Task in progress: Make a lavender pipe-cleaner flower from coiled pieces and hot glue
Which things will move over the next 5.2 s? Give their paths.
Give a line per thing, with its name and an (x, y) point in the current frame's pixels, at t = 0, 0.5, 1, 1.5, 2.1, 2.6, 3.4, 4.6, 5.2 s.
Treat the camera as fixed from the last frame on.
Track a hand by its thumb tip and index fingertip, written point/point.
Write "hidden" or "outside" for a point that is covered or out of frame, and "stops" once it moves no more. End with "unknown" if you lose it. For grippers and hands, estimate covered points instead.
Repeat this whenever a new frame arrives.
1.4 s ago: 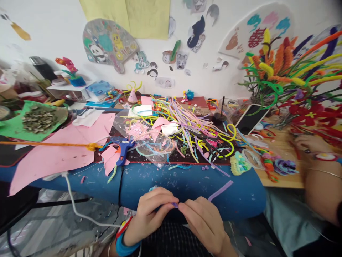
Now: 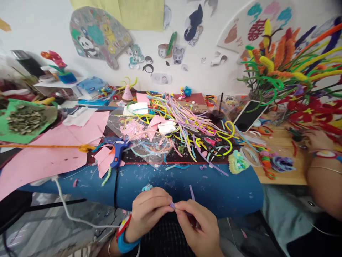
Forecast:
long lavender pipe cleaner: (193, 197) (181, 207) (183, 217) (175, 214) (174, 212) (174, 210) (171, 209) (197, 180) (185, 189)
left hand: (171, 210)/(172, 204) (172, 210)/(181, 206) (169, 219)/(174, 215) (168, 214)/(172, 210) (170, 216)/(173, 211) (169, 213)/(173, 208) (168, 216)/(168, 206) (187, 186)/(190, 172) (182, 188)/(183, 175)
right hand: (180, 207)/(174, 213) (182, 204)/(180, 214) (176, 215)/(169, 224) (182, 217)/(172, 218) (180, 212)/(172, 213) (179, 210)/(170, 211) (181, 212)/(169, 209) (207, 183)/(199, 179) (197, 193)/(187, 186)

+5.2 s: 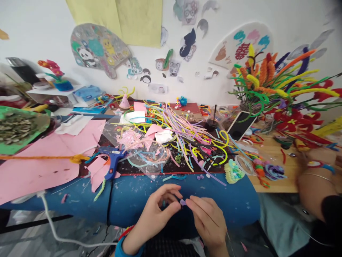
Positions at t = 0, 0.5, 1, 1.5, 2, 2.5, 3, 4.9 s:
long lavender pipe cleaner: (183, 203) (184, 202) (174, 210) (180, 209) (156, 170) (163, 162) (168, 158) (158, 158)
left hand: (181, 201)/(181, 187) (109, 178)/(114, 177) (172, 213)/(175, 210) (169, 213)/(174, 217) (136, 199)/(137, 194) (145, 183)/(145, 182) (142, 175)/(144, 173) (152, 178)/(155, 178)
right hand: (196, 206)/(186, 199) (196, 207)/(187, 201) (186, 217)/(175, 213) (180, 218)/(171, 214) (201, 165)/(199, 157) (207, 156)/(210, 152) (208, 167)/(208, 161) unknown

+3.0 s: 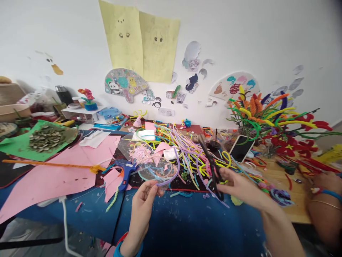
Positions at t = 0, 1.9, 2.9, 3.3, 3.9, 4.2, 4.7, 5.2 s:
long lavender pipe cleaner: (176, 173) (166, 173) (169, 170) stops
black scissors: (213, 168) hidden (198, 206) (210, 211) (219, 192) (214, 188) (215, 189) (223, 194)
small lavender pipe-cleaner coil: hidden hidden (175, 215) (184, 223) (205, 193) (206, 192) (207, 193) (210, 195)
left hand: (158, 184)/(158, 184) (164, 189)/(166, 189) (174, 210)/(171, 214) (184, 222)/(184, 228) (200, 195)/(207, 194) (202, 195)/(209, 194) (199, 195)/(211, 187) (206, 199)/(213, 194)

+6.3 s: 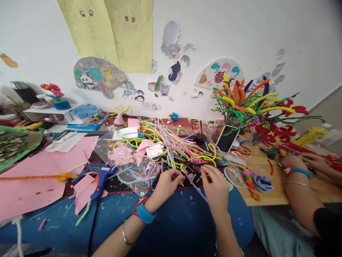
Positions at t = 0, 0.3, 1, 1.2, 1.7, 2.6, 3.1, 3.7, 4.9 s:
small lavender pipe-cleaner coil: (183, 177) (185, 179) (181, 197) (177, 206) (171, 217) (169, 230) (199, 194) (192, 195) (190, 196)
small lavender pipe-cleaner coil: (181, 192) (181, 192) (181, 192) (181, 192) (181, 192) (181, 192) (181, 192) hidden (188, 196)
left hand: (183, 176)/(183, 180) (186, 175)/(184, 178) (179, 198)/(181, 199) (174, 206)/(178, 207) (168, 217)/(173, 216) (172, 223)/(168, 228) (163, 186)/(168, 182) (186, 192)/(189, 192) (187, 196)/(188, 196)
right hand: (203, 170)/(199, 168) (188, 182)/(185, 176) (182, 205)/(177, 204) (179, 213)/(173, 214) (177, 221)/(171, 223) (169, 229)/(168, 237) (199, 196)/(198, 195) (196, 198)/(192, 192) (194, 198)/(190, 194)

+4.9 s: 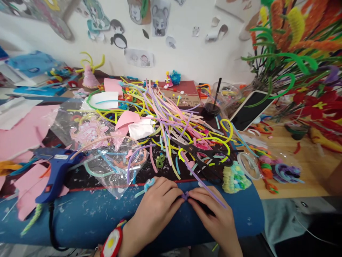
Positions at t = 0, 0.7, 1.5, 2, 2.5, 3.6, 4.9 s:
long lavender pipe cleaner: (131, 157) (131, 157) (131, 157) (133, 156) (96, 201) (100, 246) outside
left hand: (183, 198)/(184, 197) (182, 196)/(186, 195) (99, 197)/(110, 184) (128, 169)/(125, 173) (69, 250)/(81, 250) outside outside

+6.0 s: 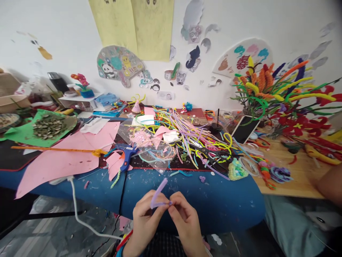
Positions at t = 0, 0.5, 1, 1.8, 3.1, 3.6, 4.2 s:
long lavender pipe cleaner: (154, 200) (178, 217) (189, 206) (195, 199) (193, 207) (198, 224) (197, 200)
left hand: (166, 201)/(169, 206) (167, 209)/(172, 211) (164, 210)/(172, 202) (174, 207)/(173, 213) (177, 217)/(174, 224) (178, 207)/(176, 211) (178, 211)/(177, 215)
right hand: (171, 203)/(170, 212) (172, 205)/(172, 212) (177, 206)/(173, 207) (179, 213)/(178, 217) (179, 219)/(177, 222) (182, 211)/(179, 213) (183, 212)/(179, 215)

